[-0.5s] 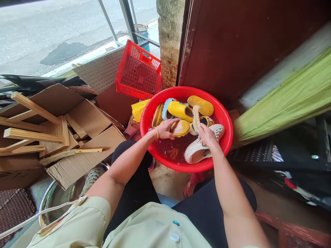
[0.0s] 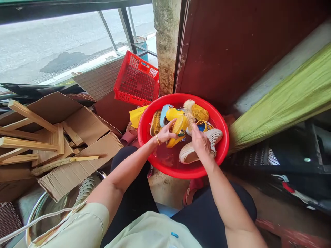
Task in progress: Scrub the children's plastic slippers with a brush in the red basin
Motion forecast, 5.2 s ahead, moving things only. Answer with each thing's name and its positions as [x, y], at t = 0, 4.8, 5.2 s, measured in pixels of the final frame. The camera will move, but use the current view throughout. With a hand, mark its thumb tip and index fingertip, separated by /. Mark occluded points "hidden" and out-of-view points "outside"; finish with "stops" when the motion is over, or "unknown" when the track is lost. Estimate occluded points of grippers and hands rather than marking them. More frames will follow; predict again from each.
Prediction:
scrub brush with blue handle: [191, 117] [176, 144] [185, 131]
yellow slipper with green charm: [177, 131] [166, 136] [161, 141]
left hand: [178, 137]/[180, 120] [169, 129]/[178, 132] [173, 133]/[177, 137]
right hand: [192, 134]/[192, 125] [180, 160]/[175, 149] [185, 142]/[186, 134]

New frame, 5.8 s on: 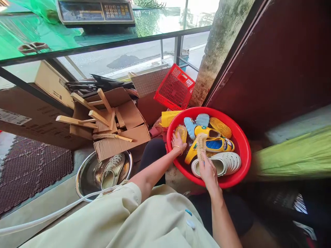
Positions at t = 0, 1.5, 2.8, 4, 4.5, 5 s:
scrub brush with blue handle: [202, 150] [205, 145] [202, 152] [204, 138] [195, 149] [194, 161]
yellow slipper with blue insole: [180, 134] [191, 139] [192, 142] [189, 138] stops
left hand: [186, 145]/[178, 133] [187, 135]/[196, 138] [191, 137]/[189, 137] [189, 140]/[196, 148] unknown
right hand: [202, 161]/[202, 152] [201, 146]/[205, 143] [200, 155]/[203, 151] [202, 149]/[203, 141] [195, 162]/[194, 154] [197, 169]/[193, 160]

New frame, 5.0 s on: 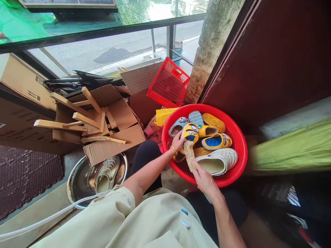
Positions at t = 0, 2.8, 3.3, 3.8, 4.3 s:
scrub brush with blue handle: [192, 161] [197, 150] [191, 143] [196, 149] [208, 142]
yellow slipper with blue insole: [187, 138] [185, 153] stops
light blue slipper: [178, 127] [191, 138] [185, 134] [181, 130] [193, 138]
left hand: [185, 140]/[185, 132] [191, 140]/[191, 138] [182, 124]/[190, 127] [179, 121]/[187, 123] [205, 147]/[205, 144]
right hand: [195, 170]/[191, 160] [200, 161]/[197, 153] [192, 150]/[191, 143] [195, 156]/[193, 149] [206, 152]/[207, 144]

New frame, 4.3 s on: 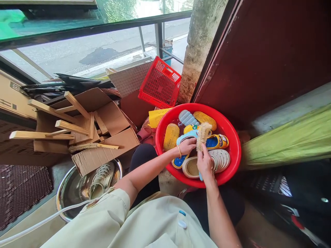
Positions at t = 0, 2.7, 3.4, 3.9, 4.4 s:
scrub brush with blue handle: [202, 143] [194, 158] [187, 162] [193, 157] [207, 151]
light blue slipper: [187, 139] [196, 142] stops
light blue slipper: [188, 118] [184, 144] [183, 133] [188, 132] [189, 126]
left hand: [199, 148]/[199, 145] [180, 129]/[184, 134] [178, 121]/[187, 126] [187, 124]/[189, 122] [191, 127]/[188, 118]
right hand: [200, 153]/[201, 145] [192, 170]/[190, 159] [189, 175]/[186, 163] [188, 153]/[185, 146] [206, 152]/[207, 146]

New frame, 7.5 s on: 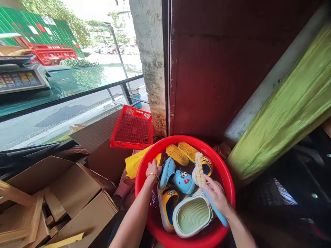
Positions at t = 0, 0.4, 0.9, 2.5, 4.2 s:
scrub brush with blue handle: [204, 181] [201, 182] [188, 173] [188, 180] [194, 174]
yellow slipper with green charm: [157, 162] [169, 166] [172, 178] [168, 181] [173, 194]
left hand: [160, 166]/[155, 160] [166, 169]/[167, 156] [170, 187]/[168, 169] [180, 193]/[181, 192] [169, 174]/[169, 179]
right hand: [204, 183]/[201, 176] [199, 186]/[197, 174] [187, 181]/[184, 172] [197, 195]/[188, 185] [198, 185]/[193, 176]

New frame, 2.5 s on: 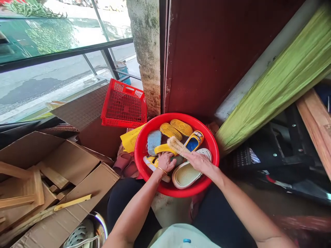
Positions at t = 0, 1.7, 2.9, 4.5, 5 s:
scrub brush with blue handle: [182, 149] [188, 144] [181, 139] [183, 161] [183, 160]
yellow slipper with green charm: [165, 149] [167, 155] [174, 163] stops
yellow plastic slipper: [170, 132] [170, 132] [174, 133] [163, 143] [164, 140]
left hand: [175, 160]/[175, 159] [166, 144]/[166, 149] [177, 145]/[175, 137] [161, 144]/[165, 143] unknown
right hand: [190, 160]/[182, 154] [191, 153]/[187, 146] [186, 150]/[180, 142] [188, 169]/[180, 164] [179, 154]/[174, 151]

